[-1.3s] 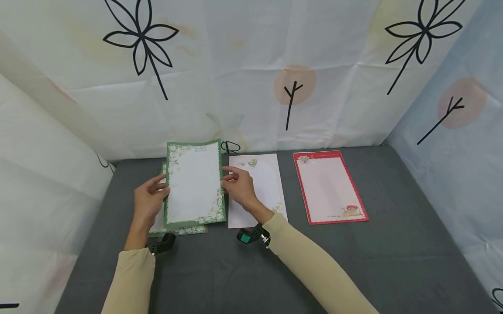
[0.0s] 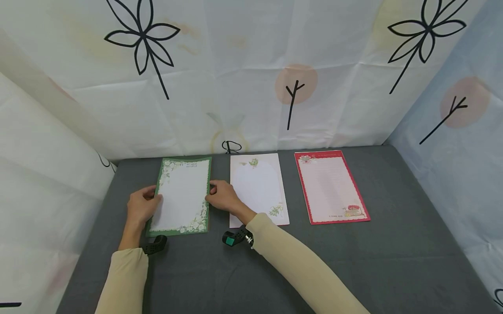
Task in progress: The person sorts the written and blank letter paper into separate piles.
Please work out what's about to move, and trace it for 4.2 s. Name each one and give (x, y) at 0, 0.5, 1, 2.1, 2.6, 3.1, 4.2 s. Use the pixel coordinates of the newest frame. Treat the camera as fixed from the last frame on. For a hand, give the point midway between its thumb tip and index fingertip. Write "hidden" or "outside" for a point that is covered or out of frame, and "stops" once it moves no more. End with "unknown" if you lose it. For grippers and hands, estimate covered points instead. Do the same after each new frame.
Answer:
left hand: (154, 192) (154, 193) (164, 184) (219, 178) (230, 180) (232, 183) (232, 186)
right hand: (206, 190) (206, 189) (211, 183) (246, 171) (266, 173) (276, 177) (278, 183)

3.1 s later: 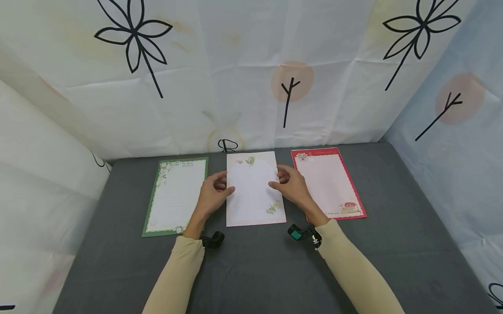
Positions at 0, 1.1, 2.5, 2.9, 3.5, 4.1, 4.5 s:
white letter paper with leaf sprigs: (254, 188) (253, 187) (254, 183) (255, 178) (266, 173) (283, 172) (292, 173)
left hand: (228, 181) (228, 185) (226, 179) (227, 176) (237, 171) (255, 170) (264, 171)
right hand: (272, 175) (274, 182) (278, 172) (281, 168) (293, 163) (310, 161) (319, 162)

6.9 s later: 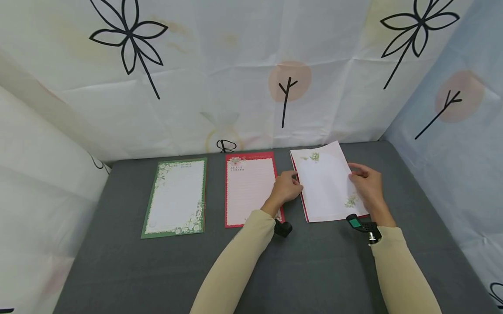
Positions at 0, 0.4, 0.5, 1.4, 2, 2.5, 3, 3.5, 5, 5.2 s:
left hand: (299, 179) (298, 179) (297, 179) (294, 177) (277, 175) (255, 175) (240, 177) (229, 181) stops
right hand: (351, 169) (350, 170) (350, 170) (346, 169) (320, 168) (294, 174) (277, 177) (273, 181) stops

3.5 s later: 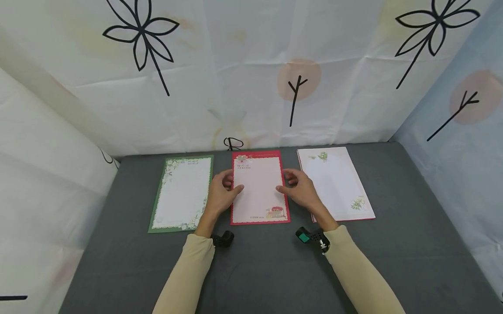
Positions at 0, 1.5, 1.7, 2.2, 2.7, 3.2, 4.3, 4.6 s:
red-bordered letter paper: (259, 187) (260, 189) (260, 188) (260, 187) (258, 185) (248, 183) (207, 182) (198, 185)
left hand: (236, 179) (235, 182) (235, 180) (234, 179) (231, 176) (217, 174) (176, 175) (168, 178)
right hand: (280, 180) (279, 182) (280, 180) (280, 177) (282, 174) (275, 172) (237, 172) (228, 174)

